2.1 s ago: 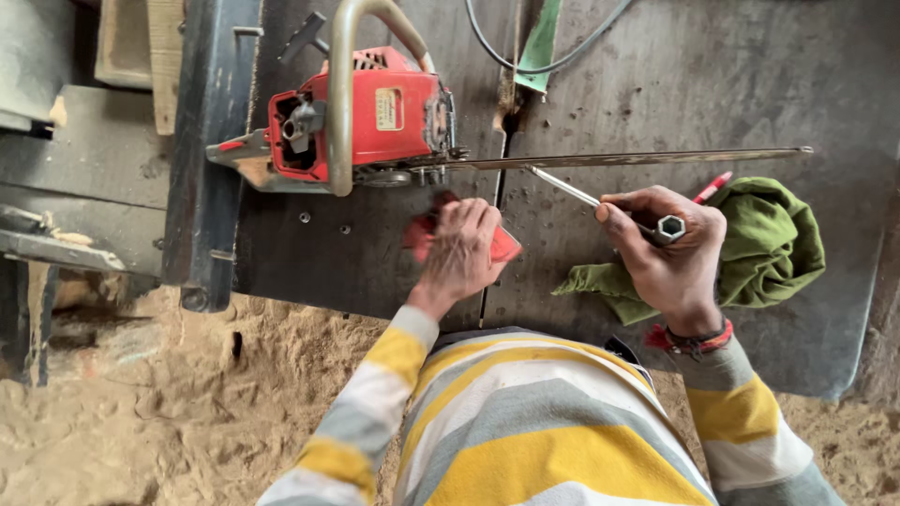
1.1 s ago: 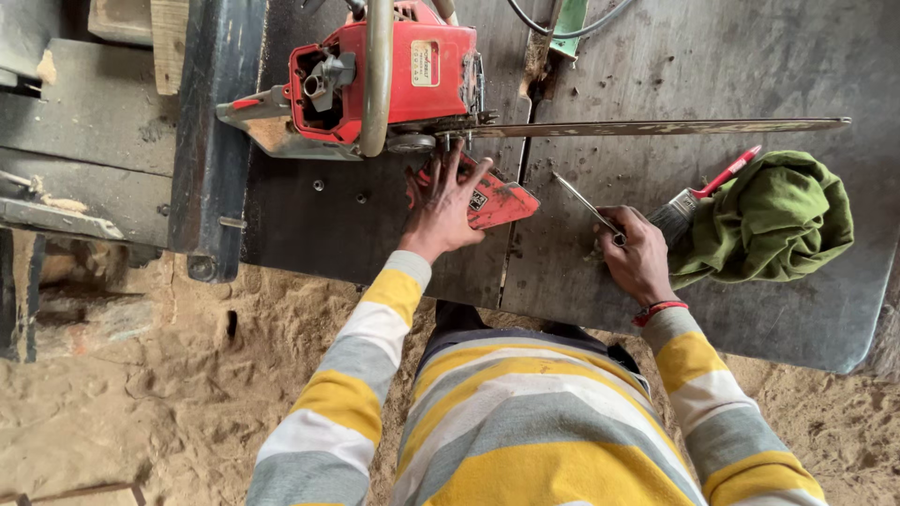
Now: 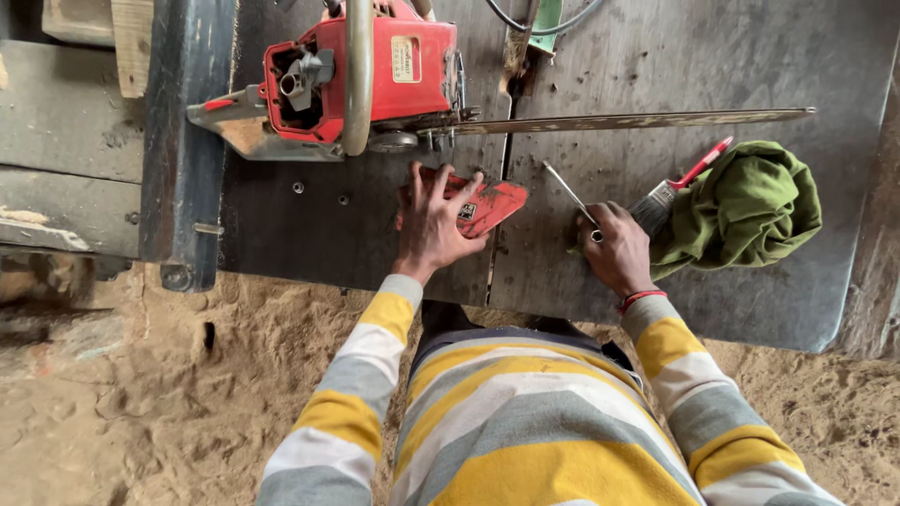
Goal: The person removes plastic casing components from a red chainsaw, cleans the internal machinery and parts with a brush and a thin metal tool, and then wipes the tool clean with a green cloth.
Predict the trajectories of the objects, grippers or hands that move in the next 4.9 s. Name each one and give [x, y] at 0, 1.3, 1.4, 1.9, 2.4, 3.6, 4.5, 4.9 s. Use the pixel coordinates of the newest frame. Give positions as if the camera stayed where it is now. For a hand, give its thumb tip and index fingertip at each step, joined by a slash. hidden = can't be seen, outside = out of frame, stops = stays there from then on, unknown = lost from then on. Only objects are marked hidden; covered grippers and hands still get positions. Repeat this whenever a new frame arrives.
red plastic chainsaw side cover: [467, 201] [481, 181] [492, 180] [491, 179] [488, 171] [517, 159] [523, 165] [516, 161]
metal T-shaped socket wrench screwdriver: [575, 201] [617, 189] stops
red-handled paintbrush: [678, 186] [678, 186] [733, 173] [744, 177] [730, 191] [680, 115] [681, 106] [727, 111]
left hand: [481, 240]/[478, 176] [435, 172]/[485, 139] [450, 167]/[500, 137] [443, 150]/[488, 133] [423, 123]/[485, 122] [438, 95]/[508, 103] [443, 113]/[490, 101] [409, 109]/[489, 109]
right hand: [585, 225]/[586, 214] [704, 190]/[738, 205] [679, 176]/[720, 186] [717, 180]/[734, 183] [676, 203]/[675, 204] [578, 153]/[591, 140] [587, 141]/[601, 130] [605, 137]/[615, 130]

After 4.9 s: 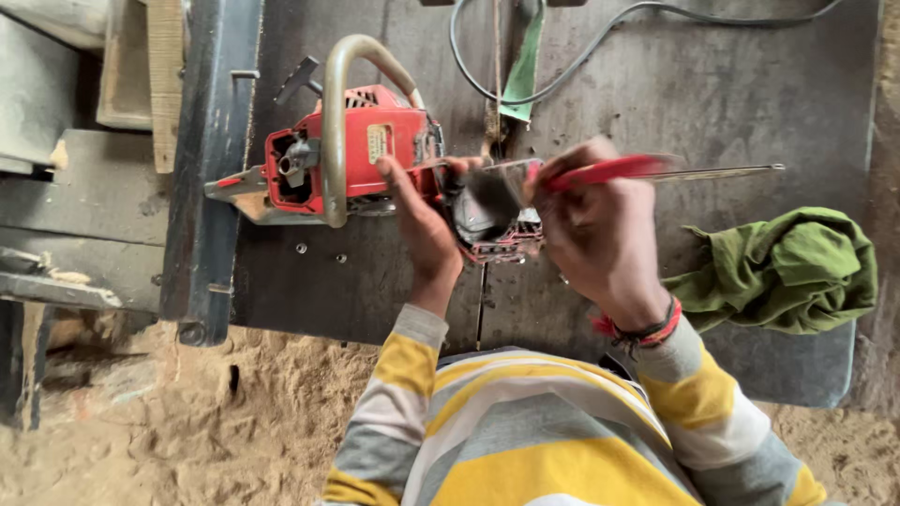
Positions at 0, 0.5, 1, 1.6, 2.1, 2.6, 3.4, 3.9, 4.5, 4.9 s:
red plastic chainsaw side cover: [478, 209] [468, 191] [452, 191] [449, 182] [450, 182] [479, 189] [483, 201] [483, 208] [462, 202] [458, 184]
red-handled paintbrush: [555, 183] [515, 213] [567, 196] [518, 223] [573, 205] [572, 212] [534, 191] [594, 157] [573, 159] [534, 227]
left hand: [378, 171]/[451, 166] [356, 164]/[439, 163] [327, 167]/[399, 153] [326, 141]/[401, 150] [324, 151]/[390, 147] [377, 140]/[444, 151] [390, 150]/[456, 162] [417, 151]/[466, 162] [374, 154]/[432, 168] [346, 144]/[413, 154]
right hand: [538, 188]/[546, 183] [492, 226]/[499, 213] [562, 204]/[560, 201] [533, 238]/[522, 226] [570, 209]/[572, 198] [555, 215]/[568, 207] [520, 193]/[525, 186] [573, 155]/[591, 143] [574, 176]/[575, 168] [543, 243]/[537, 235]

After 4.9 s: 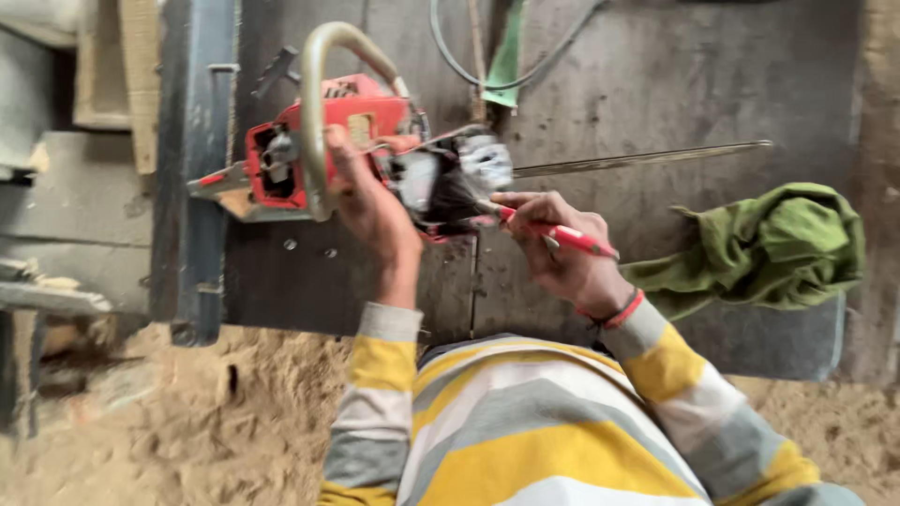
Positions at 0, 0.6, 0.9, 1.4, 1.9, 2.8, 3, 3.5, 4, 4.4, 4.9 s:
red plastic chainsaw side cover: [443, 180] [454, 183] [446, 169] [451, 181] [451, 173] [452, 196] [454, 180] [454, 184] [449, 196] [411, 194] [418, 184]
red-handled paintbrush: [520, 221] [507, 182] [518, 193] [518, 170] [494, 207] [547, 135] [502, 186] [491, 202] [507, 199] [594, 155] [541, 206]
left hand: [329, 142]/[398, 151] [393, 151]/[431, 156] [371, 183]/[414, 155] [402, 159]/[434, 155] [407, 144]/[435, 148] [418, 150]/[437, 157] [402, 154]/[432, 155] [391, 154]/[435, 153] [381, 158]/[428, 162] [277, 166]/[360, 162] [272, 164]/[350, 159]
right hand: [530, 237]/[523, 228] [498, 196]/[504, 185] [508, 190]/[509, 185] [538, 197]/[513, 178] [490, 214]/[476, 207] [523, 156]/[533, 133] [496, 204]/[496, 180] [497, 214]/[490, 201] [495, 205]/[497, 191] [570, 181]/[565, 153] [555, 217]/[543, 198]

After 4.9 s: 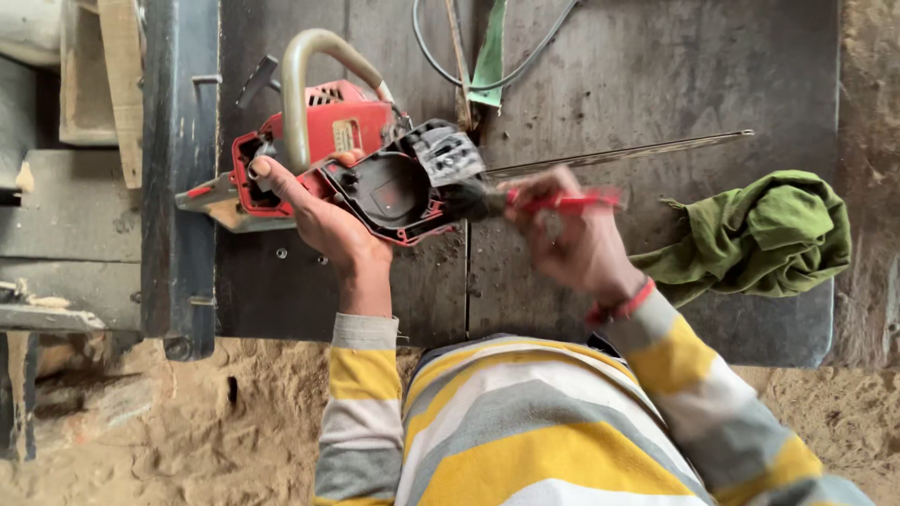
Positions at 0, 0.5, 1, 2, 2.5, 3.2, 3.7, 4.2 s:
red plastic chainsaw side cover: [402, 184] [404, 181] [411, 180] [428, 206] [443, 214] [445, 220] [442, 208] [451, 211]
red-handled paintbrush: [527, 201] [635, 157] [525, 198] [613, 141] [583, 131] [526, 136] [531, 177] [516, 173]
left hand: [252, 172]/[332, 163] [263, 190]/[326, 164] [273, 197]/[333, 167] [367, 183]/[443, 154] [381, 195]/[461, 161] [379, 211]/[456, 160] [389, 210]/[431, 175] [412, 197]/[455, 156]
right hand: [542, 211]/[529, 192] [597, 145]/[610, 150] [515, 183]/[522, 191] [585, 152]/[600, 128] [546, 147]/[556, 127] [501, 138]/[502, 123] [488, 173]/[494, 161] [489, 161]/[493, 153]

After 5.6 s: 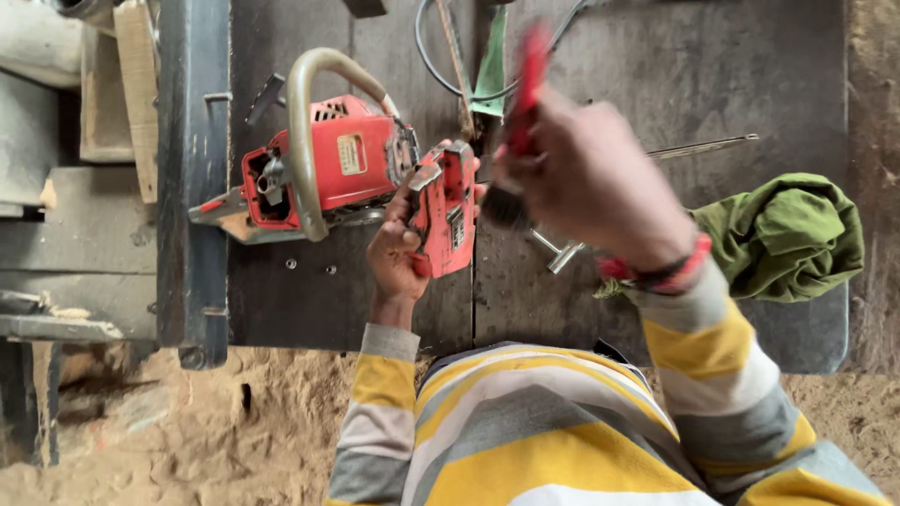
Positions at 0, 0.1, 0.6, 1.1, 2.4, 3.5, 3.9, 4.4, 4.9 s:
red plastic chainsaw side cover: [443, 208] [448, 203] [444, 211] [422, 219] [412, 219] [401, 210] [401, 205] [380, 199] [373, 222]
red-handled paintbrush: [520, 138] [537, 99] [473, 133] [484, 152] [529, 155] [464, 229] [528, 244] [515, 230] [590, 235]
left hand: [413, 243]/[433, 162] [413, 232]/[434, 159] [404, 227]/[422, 165] [370, 237]/[394, 174] [348, 232]/[413, 157] [350, 191]/[356, 169] [346, 186]/[361, 156] [310, 210]/[339, 153] [273, 224]/[349, 159]
right hand: [505, 153]/[516, 129] [496, 138]/[517, 108] [460, 162]/[474, 144] [475, 173]/[480, 154] [516, 179]/[520, 152] [480, 179]/[486, 167] [531, 177]/[535, 152] [564, 182]/[565, 174] [611, 217]/[621, 187]

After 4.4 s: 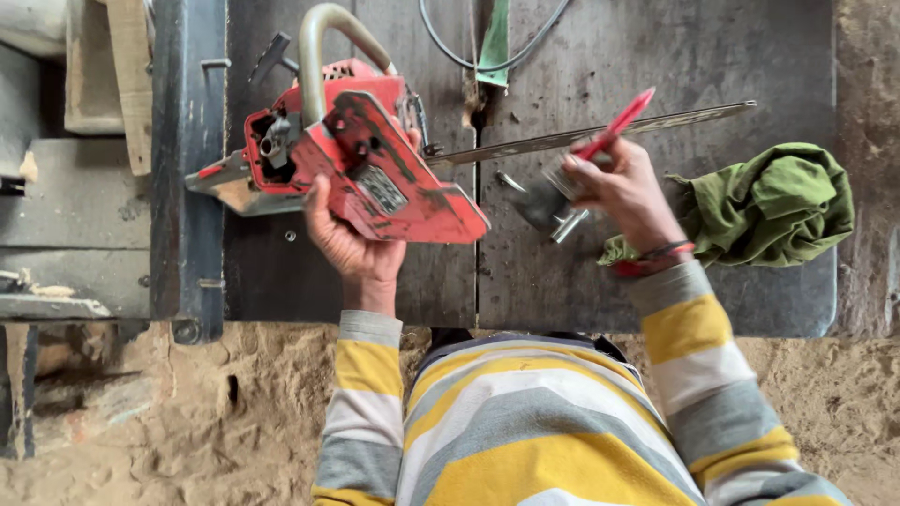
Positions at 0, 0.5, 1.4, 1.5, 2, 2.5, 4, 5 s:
red plastic chainsaw side cover: [385, 173] [380, 195] [388, 200] [388, 198] [391, 181] [404, 176] [400, 159] [403, 154]
metal T-shaped socket wrench screwdriver: [537, 204] [537, 204] [562, 222] [546, 219] [507, 188] [524, 157] [539, 154] [554, 144]
red-handled paintbrush: [579, 160] [616, 198] [685, 176] stops
left hand: [313, 181]/[343, 125] [277, 192]/[355, 129] [275, 189]/[382, 127] [283, 185]/[385, 127] [346, 176]/[366, 107] [363, 160]/[378, 88] [392, 139]/[384, 70] [395, 145]/[376, 68]
right hand: [568, 162]/[569, 155] [609, 201]/[619, 171] [583, 208]/[578, 205] [577, 204]/[572, 200] [551, 174]/[537, 156] [509, 178]/[502, 159] [521, 172]/[516, 177] [522, 171]/[520, 179]

